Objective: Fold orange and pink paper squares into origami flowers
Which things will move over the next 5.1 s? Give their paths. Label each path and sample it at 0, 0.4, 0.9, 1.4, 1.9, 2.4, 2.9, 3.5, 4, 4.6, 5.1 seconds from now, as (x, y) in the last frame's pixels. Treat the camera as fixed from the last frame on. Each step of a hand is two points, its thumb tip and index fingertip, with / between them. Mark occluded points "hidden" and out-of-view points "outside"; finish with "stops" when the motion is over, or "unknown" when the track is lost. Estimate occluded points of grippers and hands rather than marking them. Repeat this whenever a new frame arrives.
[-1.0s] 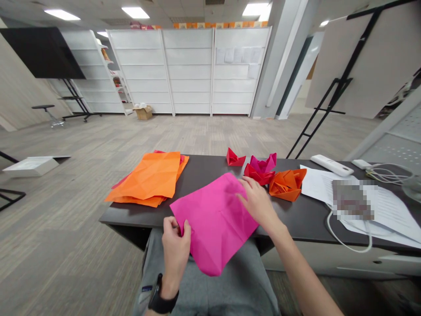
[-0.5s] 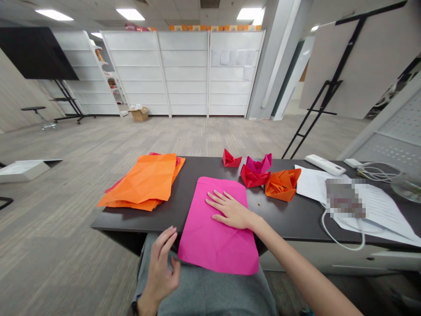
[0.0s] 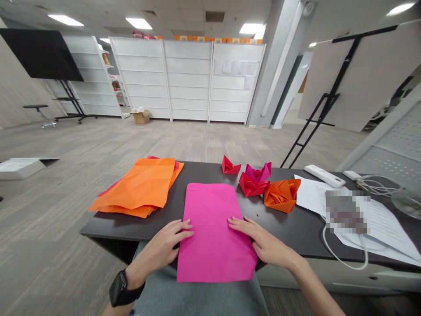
pink paper sheet: (214, 232) (213, 239) (211, 211) (209, 212) (209, 214) (208, 213) (214, 222) (209, 219) (206, 215) (210, 212) (211, 226)
left hand: (178, 243)/(197, 235) (181, 247)/(192, 239) (191, 207)/(186, 214) (192, 214)/(199, 204) (199, 223)/(202, 207) (196, 216)/(187, 201) (199, 247)/(207, 235) (190, 226)/(189, 229) (188, 218)/(188, 210) (199, 233)/(203, 212) (189, 226)/(196, 215)
right hand: (255, 241)/(229, 225) (250, 254)/(231, 244) (234, 211)/(236, 198) (233, 213)/(227, 208) (218, 213)/(217, 198) (223, 211)/(224, 196) (230, 237)/(224, 222) (230, 230)/(228, 236) (227, 221)/(219, 213) (228, 220)/(224, 212) (229, 232)/(225, 212)

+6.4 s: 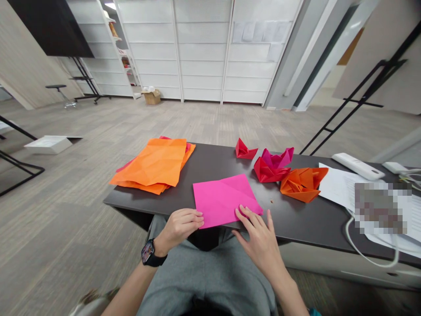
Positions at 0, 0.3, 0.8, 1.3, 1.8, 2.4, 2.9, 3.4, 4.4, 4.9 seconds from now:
pink paper sheet: (224, 200) (225, 202) (227, 200) (227, 199) (225, 202) (225, 203) (232, 211) (227, 213) (224, 198) (227, 195)
left hand: (201, 226)/(204, 227) (200, 226)/(204, 227) (218, 220)/(214, 219) (229, 219)/(229, 200) (224, 202)/(219, 187) (213, 199)/(207, 182) (206, 251)/(215, 223) (207, 224)/(219, 219) (209, 194)/(206, 187) (212, 199)/(215, 189)
right hand: (237, 228)/(236, 211) (237, 229)/(236, 212) (238, 229)/(234, 213) (221, 194)/(214, 180) (228, 193)/(232, 178) (241, 200)/(240, 182) (250, 227)/(238, 227) (248, 237)/(230, 221) (240, 202)/(238, 189) (243, 200)/(247, 193)

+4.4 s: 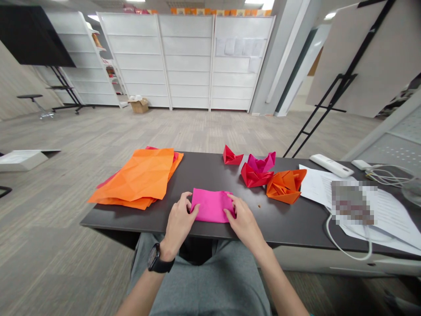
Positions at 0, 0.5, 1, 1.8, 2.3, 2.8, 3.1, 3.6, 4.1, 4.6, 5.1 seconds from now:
left hand: (197, 204)/(194, 196) (201, 209)/(203, 198) (203, 205)/(197, 191) (197, 195)/(197, 194) (196, 195)/(199, 195) (209, 206)/(214, 197) (223, 228)/(223, 207) (206, 219)/(205, 198) (227, 235)/(223, 208) (201, 218)/(199, 203) (198, 207)/(196, 186)
right hand: (228, 209)/(226, 196) (231, 207)/(235, 199) (232, 202)/(232, 195) (230, 195)/(228, 195) (230, 193)/(226, 197) (229, 194)/(227, 187) (228, 198)/(224, 186) (223, 213)/(221, 197) unknown

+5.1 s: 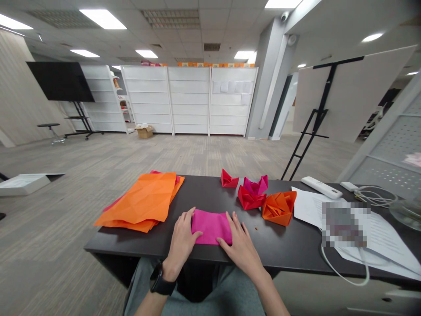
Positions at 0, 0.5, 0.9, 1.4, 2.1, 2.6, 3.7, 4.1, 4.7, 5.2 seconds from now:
pink paper sheet: (212, 227) (213, 239) (213, 251) (214, 228) (213, 227) (212, 228) (212, 228) (213, 227) (215, 229) (206, 231)
left hand: (197, 229)/(195, 208) (198, 248)/(207, 256) (197, 269)/(212, 262) (205, 242)/(209, 238) (205, 248)/(213, 243) (206, 258)/(216, 248) (205, 258)/(216, 245) (206, 257)/(218, 245) (199, 264)/(214, 247) (200, 272)/(213, 251)
right hand: (220, 238)/(226, 213) (234, 241)/(224, 226) (243, 273)/(225, 258) (225, 244)/(219, 244) (228, 238)/(221, 233) (230, 241)/(222, 238) (233, 242)/(221, 233) (234, 242)/(223, 229) (231, 268)/(225, 242) (217, 269)/(211, 240)

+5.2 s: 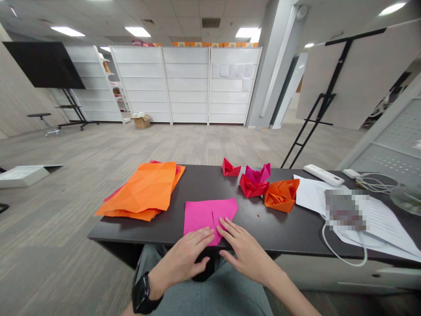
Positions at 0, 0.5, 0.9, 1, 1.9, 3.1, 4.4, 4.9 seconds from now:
left hand: (205, 258)/(217, 238) (201, 222)/(205, 216) (209, 217)/(211, 209) (209, 217)/(211, 210) (207, 245)/(215, 228) (214, 243)/(221, 229) (214, 243)/(221, 229) (218, 230)/(220, 214)
right hand: (221, 254)/(215, 228) (221, 255)/(213, 229) (223, 255)/(215, 227) (222, 256)/(215, 228) (215, 257)/(212, 228) (232, 219)/(221, 210) (226, 220)/(215, 216) (226, 227)/(215, 221)

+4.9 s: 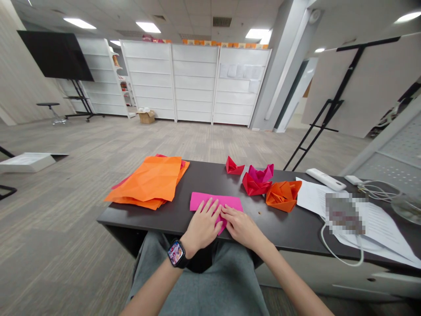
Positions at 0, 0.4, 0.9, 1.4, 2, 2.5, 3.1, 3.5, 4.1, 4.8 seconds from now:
pink paper sheet: (216, 209) (217, 210) (217, 231) (219, 214) (218, 213) (218, 218) (217, 211) (217, 208) (217, 208) (212, 204)
left hand: (221, 222)/(223, 208) (223, 225)/(222, 206) (192, 241)/(201, 225) (199, 208)/(195, 197) (191, 222)/(200, 214) (193, 233)/(196, 220) (193, 221)/(195, 222) (192, 213)/(192, 216) (207, 225)/(214, 214) (202, 232)/(207, 211)
right hand: (228, 221)/(218, 215) (226, 223)/(224, 208) (238, 246)/(231, 225) (240, 210)/(240, 203) (247, 231)/(237, 218) (245, 234)/(239, 223) (245, 215)/(244, 220) (242, 208)/(244, 216) (243, 209)/(242, 209) (241, 229)/(236, 214)

